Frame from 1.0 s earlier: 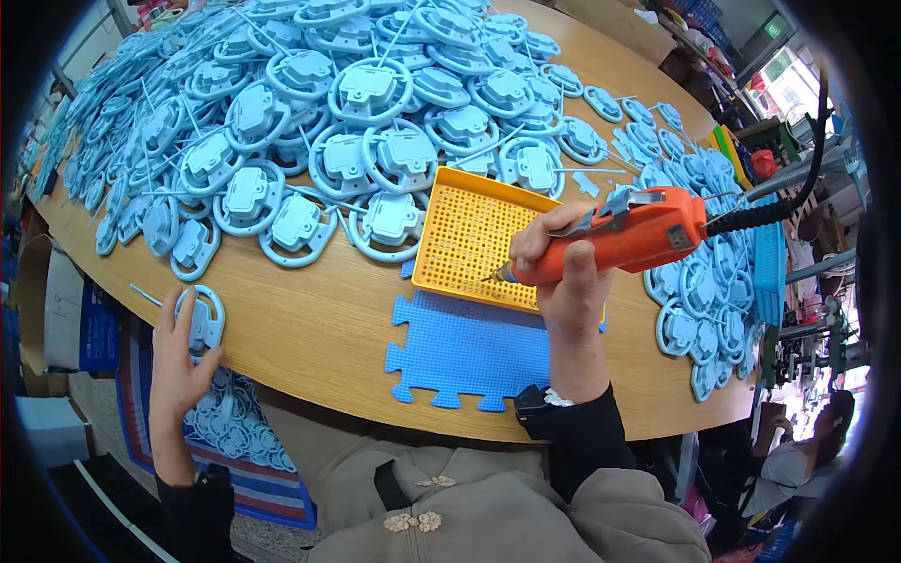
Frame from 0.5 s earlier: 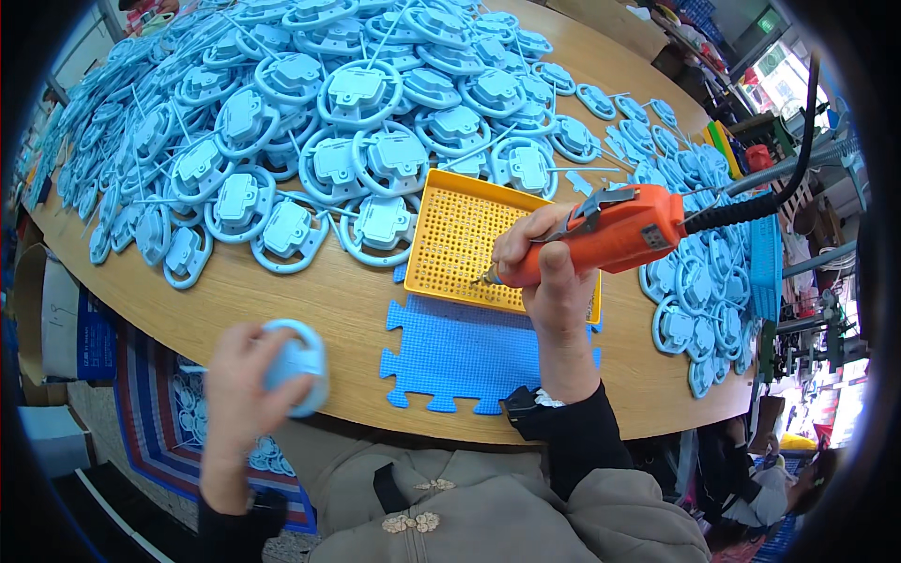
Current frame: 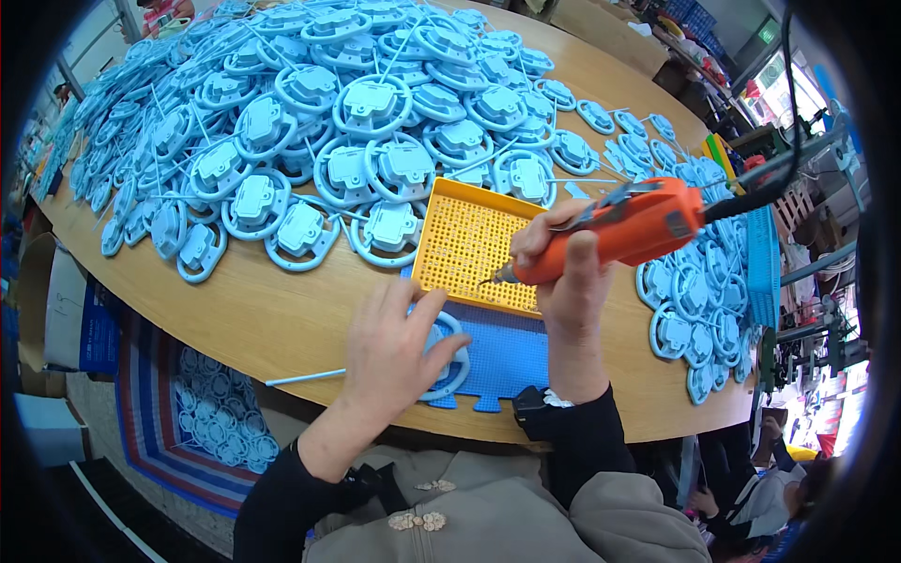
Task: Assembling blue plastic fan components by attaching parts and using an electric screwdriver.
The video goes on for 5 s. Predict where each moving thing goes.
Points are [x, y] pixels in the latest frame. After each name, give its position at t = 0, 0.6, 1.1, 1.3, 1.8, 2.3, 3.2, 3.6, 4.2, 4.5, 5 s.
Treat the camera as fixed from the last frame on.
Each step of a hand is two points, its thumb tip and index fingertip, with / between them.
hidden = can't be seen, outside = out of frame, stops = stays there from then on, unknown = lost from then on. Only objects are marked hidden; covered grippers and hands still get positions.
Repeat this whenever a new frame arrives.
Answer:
orange electric screwdriver: [617, 229] [657, 235] [666, 245] [660, 261] [582, 313] [543, 288] [656, 254] [646, 265] [640, 242] [635, 240] [630, 240]
light blue plastic wheel with rod: [431, 355] [434, 362] [434, 362] [434, 362] [428, 355] [413, 356] hidden hidden hidden hidden hidden
light blue plastic wheel with rod: [256, 201] [256, 201] [256, 201] [256, 201] [256, 201] [256, 201] [275, 202] [442, 346] [446, 363] stops
light blue plastic wheel with rod: [201, 249] [201, 249] [201, 249] [201, 249] [201, 249] [201, 249] [201, 249] [201, 249] [201, 249] [201, 249] [168, 276]
left hand: [461, 338]/[444, 298] [500, 293]/[500, 284] [499, 293]/[499, 285] [480, 312]/[482, 304] [442, 384]/[437, 325] [432, 381]/[424, 327] [246, 225]/[277, 185] [451, 404]/[469, 369] [216, 267]/[187, 259] [239, 280]/[203, 269] [186, 268]/[161, 261]
right hand: [573, 238]/[549, 221] [631, 254]/[585, 219] [656, 261]/[610, 222] [653, 294]/[596, 236] [525, 363]/[494, 302] [469, 338]/[459, 299] [621, 263]/[602, 236] [621, 269]/[601, 246] [626, 248]/[597, 223] [623, 238]/[592, 212] [622, 236]/[590, 219]

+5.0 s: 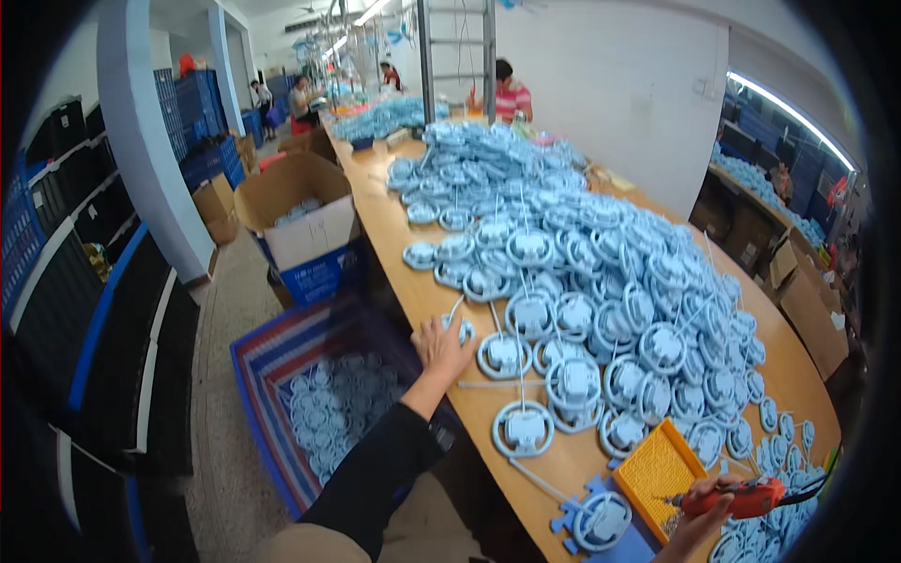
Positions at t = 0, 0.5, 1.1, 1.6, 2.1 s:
orange electric screwdriver: [735, 498] [731, 500] [737, 495] [734, 522] [746, 521]
light blue plastic wheel with rod: [453, 332] [456, 343] [486, 363] stops
left hand: [475, 342]/[459, 319] [465, 342]/[446, 330] [557, 421]/[560, 400] [629, 513]/[628, 507] [659, 491]/[656, 485]
right hand: [733, 492]/[724, 481] [727, 495]/[719, 482] [735, 499]/[721, 475] [726, 533]/[724, 492] [743, 516]/[738, 490]

